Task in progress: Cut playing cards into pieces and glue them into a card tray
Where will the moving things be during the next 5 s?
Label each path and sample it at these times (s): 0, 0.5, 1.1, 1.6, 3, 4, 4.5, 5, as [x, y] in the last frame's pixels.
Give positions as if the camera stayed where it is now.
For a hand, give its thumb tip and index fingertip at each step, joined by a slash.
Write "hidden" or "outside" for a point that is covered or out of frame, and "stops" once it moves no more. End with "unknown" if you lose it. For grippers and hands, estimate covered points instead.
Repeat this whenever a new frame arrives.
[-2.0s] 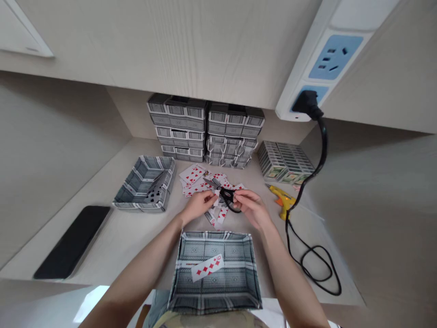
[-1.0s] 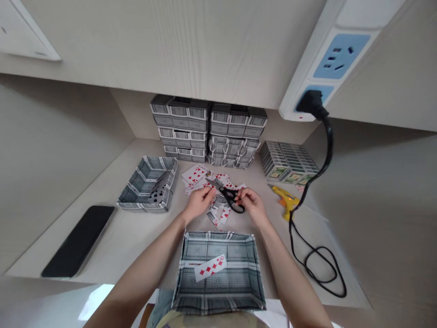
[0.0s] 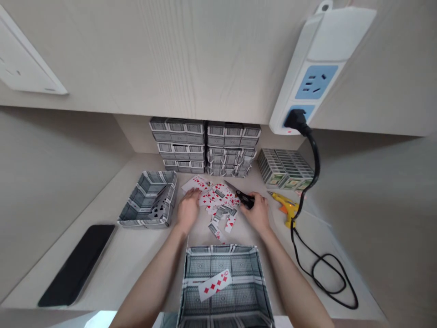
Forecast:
red hearts playing card: hidden [219, 197] [225, 207] [223, 208] [224, 212] stops
left hand: [198, 197]/[202, 192] [211, 200]/[213, 198] [224, 213]/[221, 200] [222, 208]/[219, 202] [223, 210]/[222, 208] stops
right hand: [243, 205]/[249, 195] [232, 209]/[235, 193] [224, 217]/[225, 204] [225, 214]/[220, 209] [227, 212]/[226, 213] [227, 213]/[228, 214] [230, 207]/[228, 211] [229, 207]/[232, 216]

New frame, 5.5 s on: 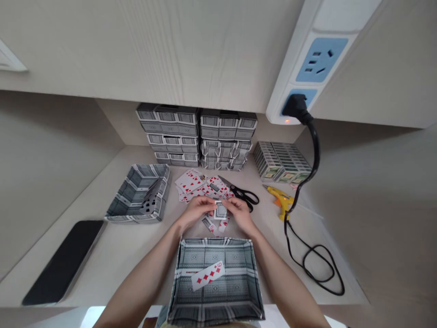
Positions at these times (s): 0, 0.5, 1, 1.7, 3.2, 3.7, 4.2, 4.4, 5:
left hand: [217, 207]/[217, 206] [221, 207]/[214, 216] [220, 205]/[214, 216] [220, 205]/[213, 216] [218, 202]/[214, 212] [217, 200]/[212, 210] [218, 203]/[210, 211] [218, 204]/[210, 212] [217, 204]/[216, 204]
right hand: [224, 202]/[228, 210] [224, 202]/[228, 210] [223, 202]/[228, 211] [223, 201]/[227, 212] [219, 204]/[220, 215] [220, 203]/[223, 215] [216, 209]/[222, 219] [216, 210]/[220, 218] [220, 203]/[223, 215]

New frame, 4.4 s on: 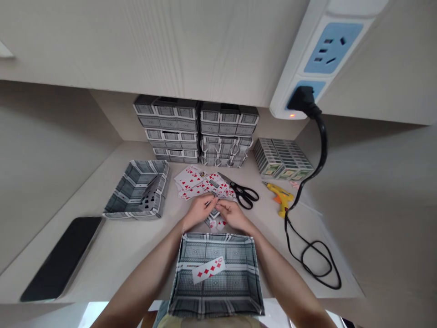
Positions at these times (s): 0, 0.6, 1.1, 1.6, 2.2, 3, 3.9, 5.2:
black-handled scissors: [239, 190] [239, 190] [239, 190] [239, 190] [238, 190] [242, 182] [229, 200] [223, 205]
red hearts playing card: [214, 208] [216, 200] [213, 198] [214, 198] [199, 187] [195, 181] [196, 180] [205, 185]
left hand: [218, 201]/[210, 209] [217, 201]/[216, 201] [217, 208]/[216, 196] [211, 195]/[210, 202] [202, 186]/[201, 187] [198, 184]/[197, 185] [188, 184]/[192, 194] [197, 188]/[199, 198]
right hand: [216, 207]/[220, 215] [220, 200]/[223, 212] [215, 211]/[214, 199] [225, 199]/[220, 203] [247, 198]/[245, 190] [248, 191]/[249, 187] [239, 206]/[224, 206] [233, 211]/[225, 217]

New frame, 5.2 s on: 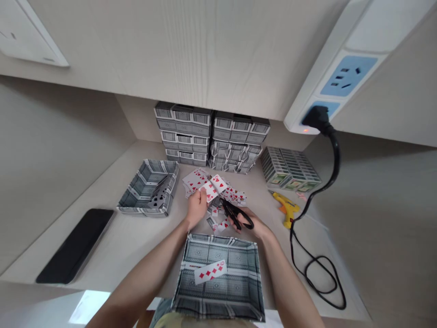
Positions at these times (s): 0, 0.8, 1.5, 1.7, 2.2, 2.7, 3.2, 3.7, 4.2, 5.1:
black-handled scissors: [230, 209] [230, 208] [230, 209] [230, 208] [228, 209] [228, 208] [227, 207] [227, 206] [227, 206] [234, 200]
right hand: [239, 216]/[231, 221] [239, 216]/[230, 219] [238, 216]/[232, 221] [236, 216]/[231, 221] [231, 216]/[225, 215] [231, 217]/[227, 217] [230, 216]/[225, 215] [230, 217]/[224, 214] [229, 216]/[224, 215] [242, 209]/[237, 195]

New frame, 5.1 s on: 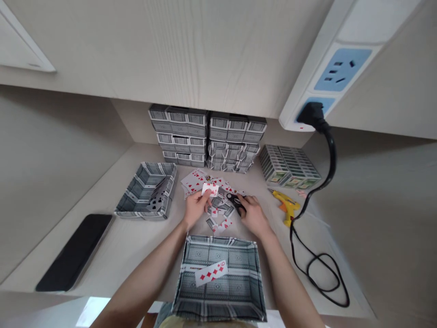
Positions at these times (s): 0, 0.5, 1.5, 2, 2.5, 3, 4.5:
red hearts playing card: [210, 190] [221, 203] [220, 203] [220, 201] [222, 201] stops
left hand: [211, 192]/[210, 203] [219, 201]/[215, 215] [222, 208]/[220, 200] [221, 203]/[221, 200] [224, 205]/[221, 203] stops
right hand: [242, 209]/[237, 195] [225, 214]/[228, 195] [224, 213]/[222, 202] [228, 206]/[225, 200] [226, 207]/[226, 205] stops

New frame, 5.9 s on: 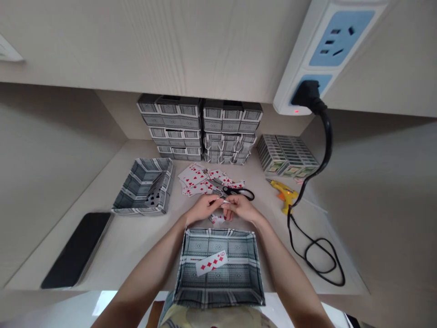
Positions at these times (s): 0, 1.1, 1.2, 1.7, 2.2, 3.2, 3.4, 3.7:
black-handled scissors: [231, 190] [231, 190] [231, 190] [231, 190] [231, 190] [230, 194] [228, 190] [242, 180]
red hearts playing card: [224, 200] [220, 199] [221, 199] [221, 198] [221, 198] [215, 191] [204, 185] [202, 183]
left hand: [223, 202]/[217, 210] [218, 196]/[213, 205] [218, 196]/[214, 205] [220, 196]/[217, 199] [218, 197]/[219, 199] [212, 187]/[210, 193] [200, 183]/[200, 190] [196, 181]/[197, 188]
right hand: [221, 206]/[225, 211] [219, 203]/[219, 210] [220, 201]/[219, 209] [225, 201]/[220, 206] [227, 197]/[220, 202] [237, 201]/[239, 194] [236, 197]/[242, 194] [244, 189]/[250, 190]

